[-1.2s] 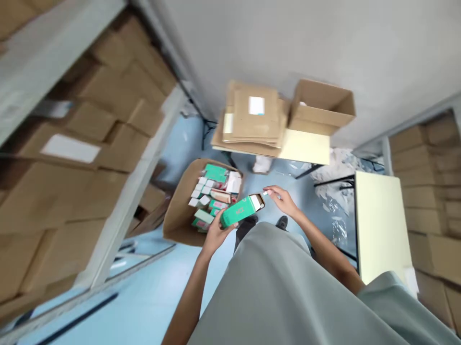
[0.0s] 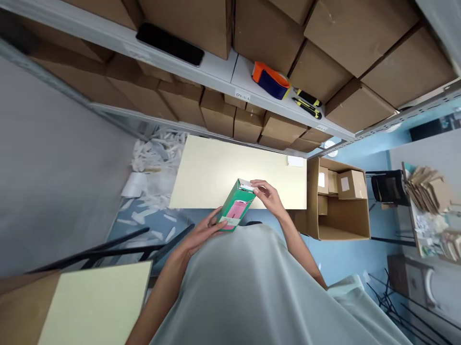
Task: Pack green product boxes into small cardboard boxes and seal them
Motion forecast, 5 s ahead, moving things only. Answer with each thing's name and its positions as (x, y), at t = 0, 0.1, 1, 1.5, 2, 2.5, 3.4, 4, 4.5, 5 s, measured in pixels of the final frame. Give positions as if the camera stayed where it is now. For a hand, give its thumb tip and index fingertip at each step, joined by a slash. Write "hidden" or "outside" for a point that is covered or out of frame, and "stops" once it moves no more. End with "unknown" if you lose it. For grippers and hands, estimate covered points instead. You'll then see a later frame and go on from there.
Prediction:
green product box with pink picture: (237, 204) (235, 199) (240, 172) (259, 172) (249, 178) (217, 180) (209, 169) (231, 180) (239, 173) (238, 167)
left hand: (227, 220)/(225, 206) (223, 213)/(223, 201) (232, 185)/(234, 185) (247, 188)/(242, 190) (232, 192)/(234, 191) (198, 198)/(208, 197) (203, 192)/(198, 164) (221, 197)/(219, 177) (228, 192)/(223, 173) (227, 181)/(224, 167)
right hand: (254, 190)/(251, 188) (252, 185)/(249, 185) (258, 157)/(252, 151) (282, 154)/(272, 151) (279, 166)/(265, 166) (240, 182)/(234, 173) (227, 161)/(217, 158) (247, 172)/(239, 170) (253, 166)/(246, 155) (242, 146)/(242, 143)

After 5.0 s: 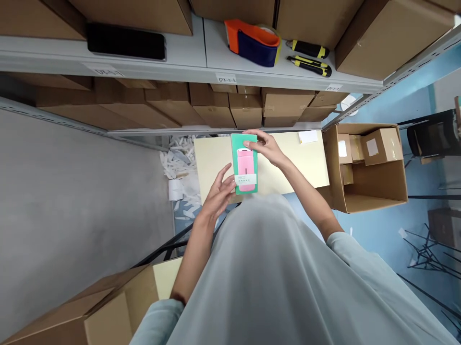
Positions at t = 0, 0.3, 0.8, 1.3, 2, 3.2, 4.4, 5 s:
green product box with pink picture: (245, 164) (241, 166) (235, 169) (231, 169) (233, 170) (240, 167) (231, 171) (238, 176)
left hand: (238, 182)/(233, 165) (239, 185)/(231, 169) (222, 187)/(228, 175) (225, 190)/(224, 176) (228, 188)/(223, 174) (227, 183)/(230, 185) (224, 189)/(227, 178) (236, 192)/(229, 176)
right hand: (241, 142)/(242, 137) (234, 146)/(239, 140) (235, 147)/(238, 140) (237, 148)/(238, 139) (228, 152)/(235, 142) (236, 152)/(241, 140) (237, 156)/(241, 141) (233, 160)/(238, 149)

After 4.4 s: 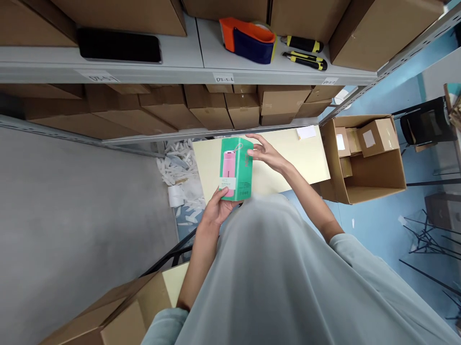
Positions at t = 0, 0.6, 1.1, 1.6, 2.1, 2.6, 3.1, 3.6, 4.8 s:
green product box with pink picture: (236, 170) (243, 174) (241, 176) (242, 172) (248, 175) (241, 176) (246, 169) (237, 182) (224, 171)
left hand: (230, 188)/(231, 177) (243, 190)/(233, 175) (232, 195)/(237, 182) (241, 191)/(231, 175) (243, 195)/(238, 176) (233, 195)/(237, 182) (232, 184)/(233, 181) unknown
right hand: (243, 154)/(244, 139) (238, 158)/(241, 147) (250, 159)/(243, 145) (243, 158)/(245, 145) (245, 158)/(246, 147) (249, 158)/(245, 146) (245, 158)/(248, 145) (236, 201)/(231, 198) (229, 154)/(229, 154)

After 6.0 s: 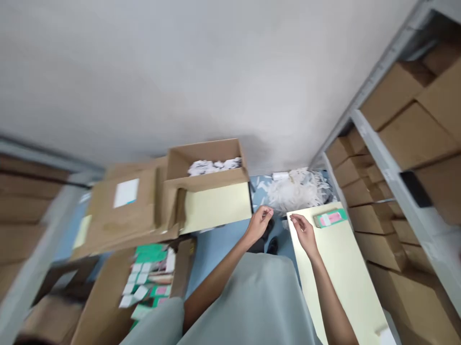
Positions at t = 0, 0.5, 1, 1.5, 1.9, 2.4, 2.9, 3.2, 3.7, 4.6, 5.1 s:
small brown cardboard box: (124, 203) (124, 203) (119, 210) (109, 211) (80, 208) (243, 207) (343, 280) (347, 289) (350, 292) (357, 302) (355, 301)
left hand: (273, 210)/(271, 214) (156, 246)/(167, 248) (79, 258)/(81, 256) (88, 250)/(85, 256) (65, 241)/(71, 236) (205, 222)/(213, 217) (329, 254)/(325, 243) (340, 260)/(340, 252) (341, 266)/(344, 259) (339, 286)/(345, 282) (340, 280)/(346, 269)
right hand: (293, 218)/(290, 216) (187, 249)/(192, 245) (143, 225)/(153, 224) (123, 229)/(129, 231) (68, 257)/(101, 252) (275, 279)/(286, 270) (361, 344)/(359, 339) (355, 341)/(353, 338) (336, 327)/(341, 330) (361, 327)/(364, 323) (362, 329)/(371, 325)

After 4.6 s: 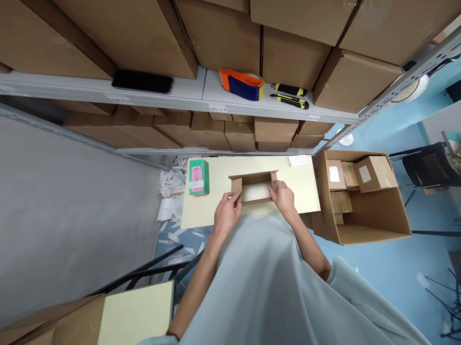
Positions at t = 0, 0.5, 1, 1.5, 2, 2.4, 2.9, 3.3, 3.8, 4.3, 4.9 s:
small brown cardboard box: (254, 187) (253, 187) (253, 186) (251, 181) (249, 188) (246, 183) (234, 181) stops
orange and blue tape dispenser: (242, 84) (242, 84) (242, 84) (242, 84) (242, 84) (242, 84) (242, 84) (233, 80) (235, 84) (242, 160) (232, 179)
left hand: (239, 200)/(242, 191) (238, 196)/(234, 185) (238, 192)/(240, 192) (233, 183)/(234, 174) (233, 192)/(234, 183) (234, 191)/(236, 181) (234, 148)/(237, 141) (230, 95)/(235, 87) (228, 118)/(231, 111) (227, 175)/(229, 171) (195, 170)/(198, 156)
right hand: (271, 188)/(272, 182) (272, 187)/(273, 177) (274, 185)/(270, 183) (270, 179)/(267, 178) (270, 187)/(267, 183) (268, 183)/(266, 179) (259, 144)/(258, 140) (239, 88)/(239, 77) (244, 99)/(244, 89) (229, 172)/(236, 167) (234, 196)/(236, 189)

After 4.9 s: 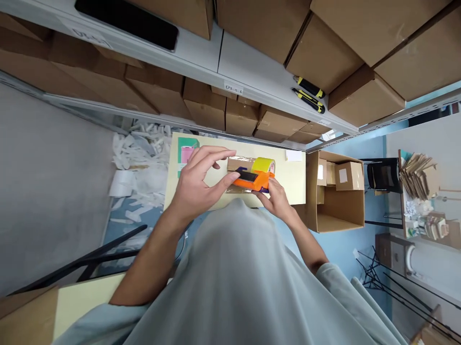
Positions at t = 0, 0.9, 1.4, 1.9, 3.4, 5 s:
small brown cardboard box: (240, 168) (240, 168) (240, 168) (240, 168) (251, 178) (255, 173)
orange and blue tape dispenser: (254, 177) (247, 195) (264, 182) (258, 172) (252, 173) (280, 179)
left hand: (236, 171)/(235, 155) (234, 182)/(230, 185) (228, 172)/(225, 175) (225, 170)/(223, 172) (252, 180)/(240, 158) (257, 181)/(235, 160)
right hand: (253, 192)/(252, 185) (244, 201)/(249, 198) (259, 187)/(271, 189) (250, 176)/(266, 177) (248, 179)/(258, 176) (280, 180)/(282, 184)

